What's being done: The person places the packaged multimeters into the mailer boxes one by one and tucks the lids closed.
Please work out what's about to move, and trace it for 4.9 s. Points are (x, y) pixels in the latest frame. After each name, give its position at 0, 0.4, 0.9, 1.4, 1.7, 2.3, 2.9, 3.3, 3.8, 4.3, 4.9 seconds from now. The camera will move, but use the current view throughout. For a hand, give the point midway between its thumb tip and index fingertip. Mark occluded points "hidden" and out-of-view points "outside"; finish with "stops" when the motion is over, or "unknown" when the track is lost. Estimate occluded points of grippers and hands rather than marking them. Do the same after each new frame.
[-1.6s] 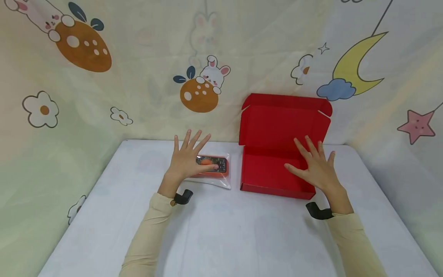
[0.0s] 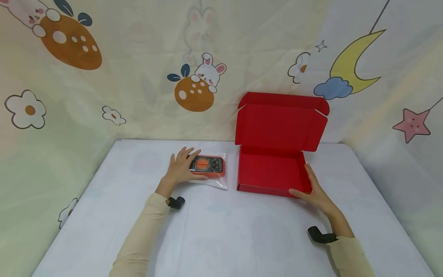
orange multimeter in clear bag: (201, 165) (202, 166) (203, 165) (200, 164) (202, 163) (213, 165) (231, 164) (239, 162) (249, 164) (260, 165) (270, 166)
left hand: (204, 164) (204, 165) (205, 166) (201, 164) (203, 164) (215, 166) (233, 165) (241, 162) (251, 163) (262, 164) (273, 167)

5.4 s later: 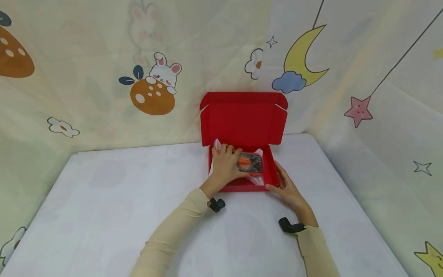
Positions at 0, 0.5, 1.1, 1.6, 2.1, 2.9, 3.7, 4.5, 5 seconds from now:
orange multimeter in clear bag: (243, 164) (247, 160) (249, 165) (245, 164) (228, 176) stops
left hand: (247, 163) (251, 163) (248, 164) (248, 164) (243, 155) (212, 133) (215, 137) (216, 140) (214, 144)
right hand: (272, 174) (272, 174) (272, 174) (272, 173) (273, 172) (280, 139) (283, 124) (285, 133) (286, 138)

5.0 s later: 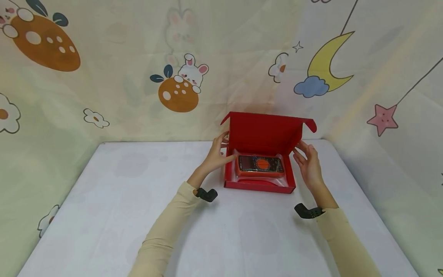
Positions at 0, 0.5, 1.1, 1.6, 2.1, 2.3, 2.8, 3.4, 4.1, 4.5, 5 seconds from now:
red cardboard mailer box: (263, 153) (263, 158) (262, 164) (261, 166) (261, 166) (260, 166) (259, 168) (259, 170) stops
left hand: (234, 143) (233, 144) (228, 145) (226, 147) (230, 162) (230, 166) (230, 175) (229, 185) (230, 191) stops
right hand: (306, 142) (307, 148) (307, 156) (309, 158) (304, 171) (303, 175) (301, 184) (297, 194) (294, 198) stops

